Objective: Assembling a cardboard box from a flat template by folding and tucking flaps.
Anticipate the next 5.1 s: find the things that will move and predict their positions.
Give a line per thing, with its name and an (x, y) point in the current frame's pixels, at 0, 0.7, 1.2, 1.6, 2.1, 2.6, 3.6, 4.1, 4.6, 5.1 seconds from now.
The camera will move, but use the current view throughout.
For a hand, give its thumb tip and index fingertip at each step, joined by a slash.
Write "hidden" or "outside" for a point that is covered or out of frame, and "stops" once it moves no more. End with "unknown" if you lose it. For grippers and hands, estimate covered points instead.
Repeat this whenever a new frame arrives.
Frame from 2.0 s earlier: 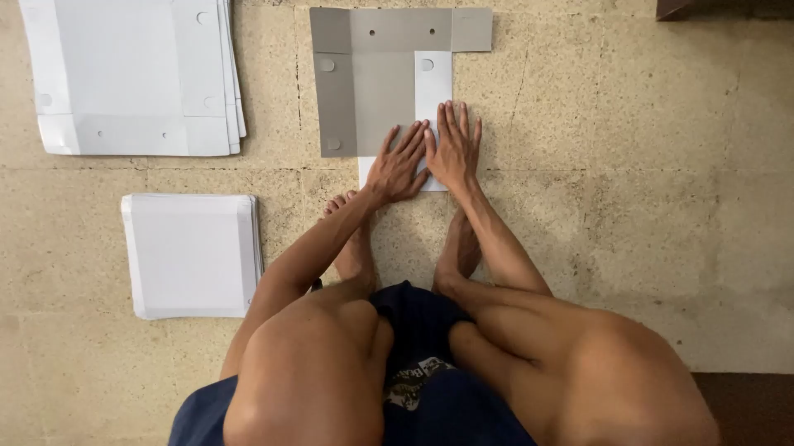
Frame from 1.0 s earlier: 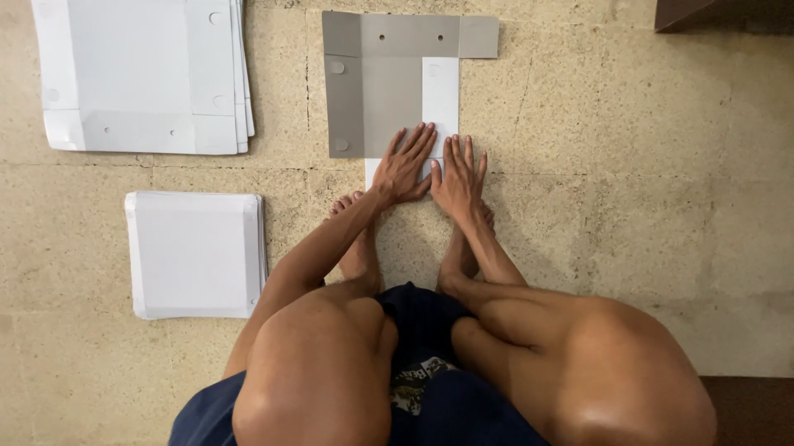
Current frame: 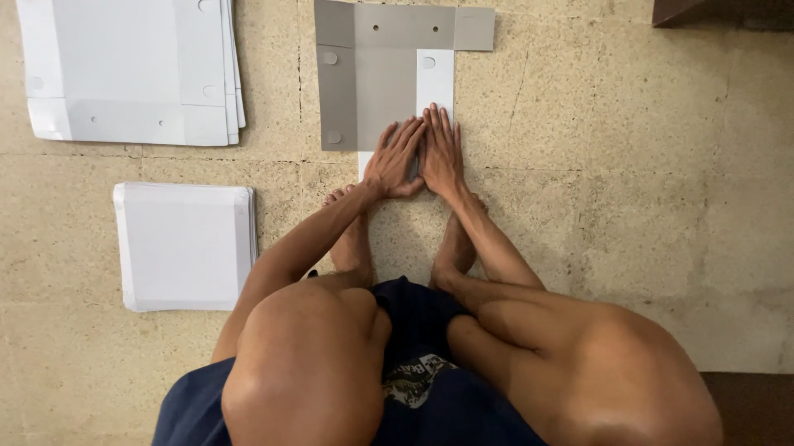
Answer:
left hand: (422, 180)/(427, 125) (346, 144)/(303, 126) (388, 170)/(388, 141) (379, 131)/(379, 100) (374, 88)/(376, 54) (357, 152)/(372, 115) (413, 134)/(402, 98) (439, 168)/(437, 126) stops
right hand: (418, 141)/(425, 111) (381, 167)/(409, 128) (385, 167)/(389, 135) (385, 165)/(389, 134) (386, 163)/(390, 132) (384, 164)/(389, 133) (395, 182)/(413, 145) (474, 83)/(510, 58) (424, 83)/(443, 52) (429, 43)/(452, 15)

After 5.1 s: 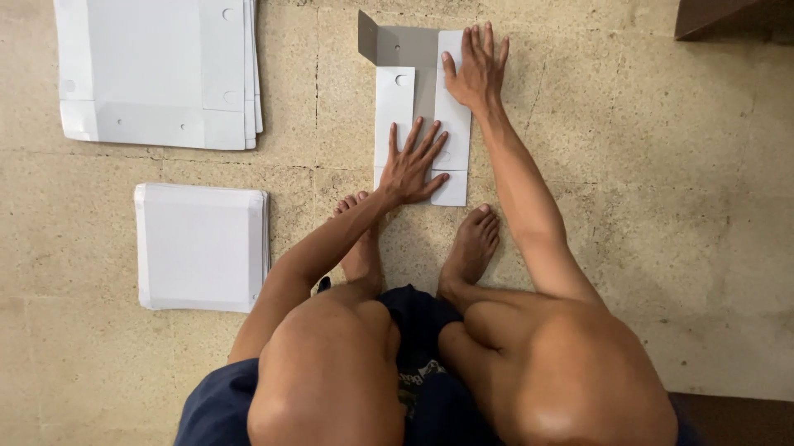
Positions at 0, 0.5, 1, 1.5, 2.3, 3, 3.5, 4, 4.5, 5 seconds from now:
left hand: (451, 175)/(448, 132) (450, 176)/(447, 132) (449, 177)/(446, 134) (442, 179)/(430, 154) (421, 144)/(397, 121) (415, 94)/(396, 56) (404, 66)/(389, 27) (406, 84)/(390, 53) (407, 92)/(390, 55) (410, 55)/(397, 67)
right hand: (444, 53)/(468, 27) (438, 71)/(467, 52) (440, 74)/(454, 41) (431, 123)/(436, 91) (392, 182)/(401, 138) (391, 173)/(402, 136) stops

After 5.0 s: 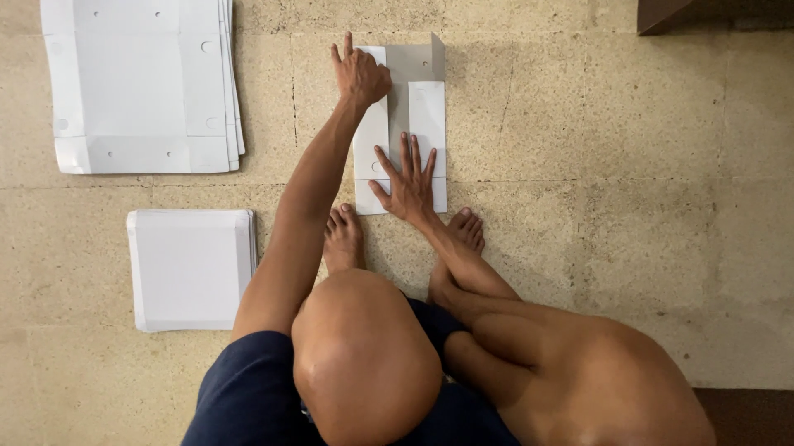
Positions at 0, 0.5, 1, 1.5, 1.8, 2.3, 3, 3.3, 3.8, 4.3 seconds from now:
left hand: (379, 70)/(368, 83) (393, 76)/(355, 37) (379, 86)/(359, 41) (366, 84)/(353, 33) (361, 81)/(359, 31) (353, 71)/(367, 28) (352, 93)/(354, 74) (353, 102)/(346, 76) (342, 96)/(341, 65) (349, 101)/(353, 77)
right hand: (369, 181)/(376, 145) (370, 181)/(380, 142) (410, 108)/(450, 74) (435, 95)/(442, 55) (441, 92)/(441, 61) (441, 73)/(448, 62) (456, 71)/(459, 68) (434, 70)/(449, 63) (442, 91)/(433, 65) (444, 96)/(432, 72)

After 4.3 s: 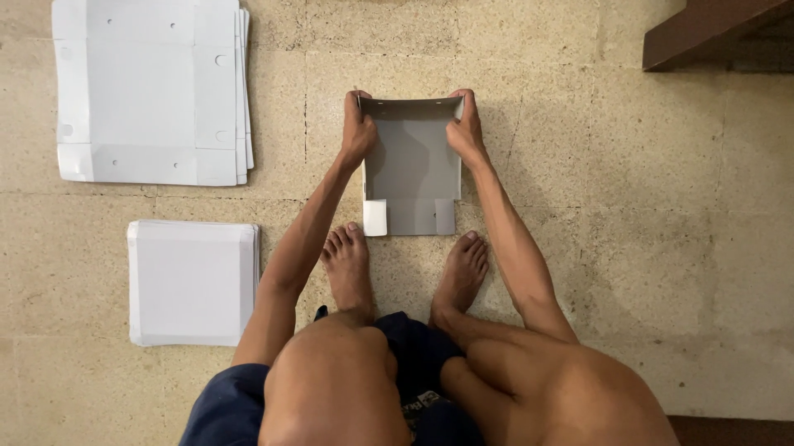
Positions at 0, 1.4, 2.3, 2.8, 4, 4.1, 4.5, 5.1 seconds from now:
left hand: (362, 121)/(368, 99) (367, 121)/(373, 102) (366, 121)/(372, 100) (364, 121)/(371, 101) (364, 122)/(371, 99) (364, 123)/(371, 100) (364, 122)/(371, 99) (412, 129)/(424, 112)

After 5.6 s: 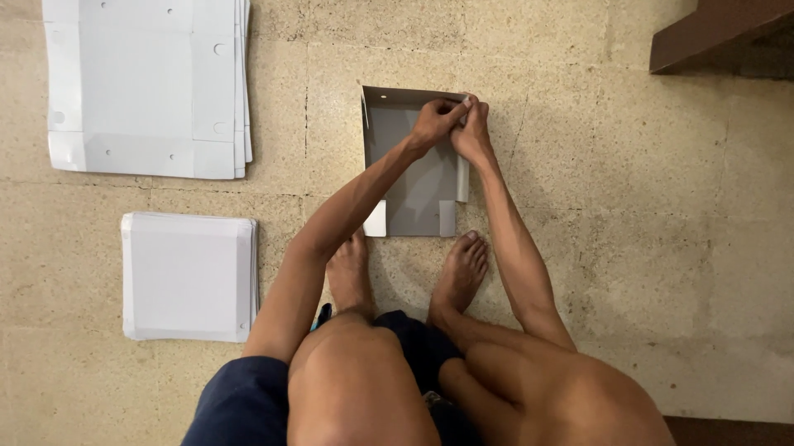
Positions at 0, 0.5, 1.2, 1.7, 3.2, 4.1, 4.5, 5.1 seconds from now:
left hand: (475, 103)/(466, 109) (469, 113)/(462, 108) (468, 118)/(466, 104) (463, 119)/(465, 108) (463, 107)/(460, 109) (461, 112)/(461, 111) stops
right hand: (445, 115)/(455, 87) (467, 115)/(463, 99) (471, 113)/(460, 115) (478, 111)/(471, 124) (463, 104)/(455, 122) (468, 104)/(463, 116) (471, 107)/(466, 116) (470, 105)/(469, 108)

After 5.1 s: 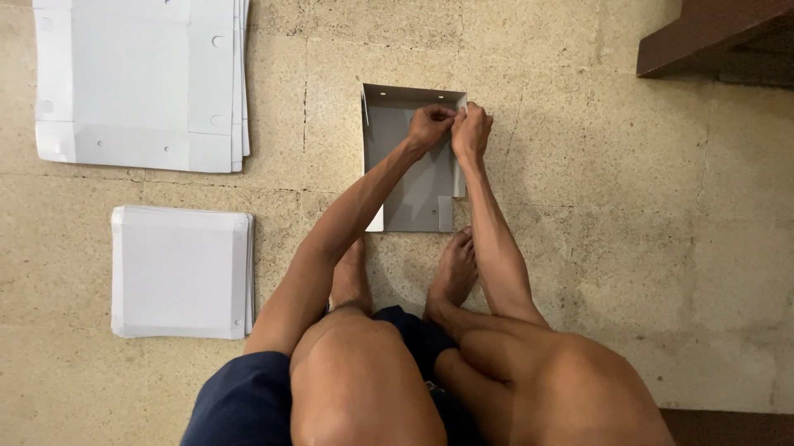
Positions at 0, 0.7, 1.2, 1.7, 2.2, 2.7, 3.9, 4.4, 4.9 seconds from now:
grey and white cardboard box template: (411, 149) (410, 150) (410, 149) (417, 156) (406, 133) (407, 152) (401, 164) stops
left hand: (456, 120)/(457, 114) (455, 121)/(456, 115) (454, 121)/(455, 115) (447, 167)/(444, 150) (468, 158)/(456, 147) (388, 215)/(397, 214) (349, 207)/(342, 211) (349, 203)/(343, 209) (353, 212)/(346, 218)
right hand: (463, 109)/(462, 112) (463, 110)/(463, 113) (461, 108)/(462, 117) (473, 114)/(466, 105) (465, 171)/(464, 171) (449, 207)/(451, 199) (449, 199)/(447, 217) stops

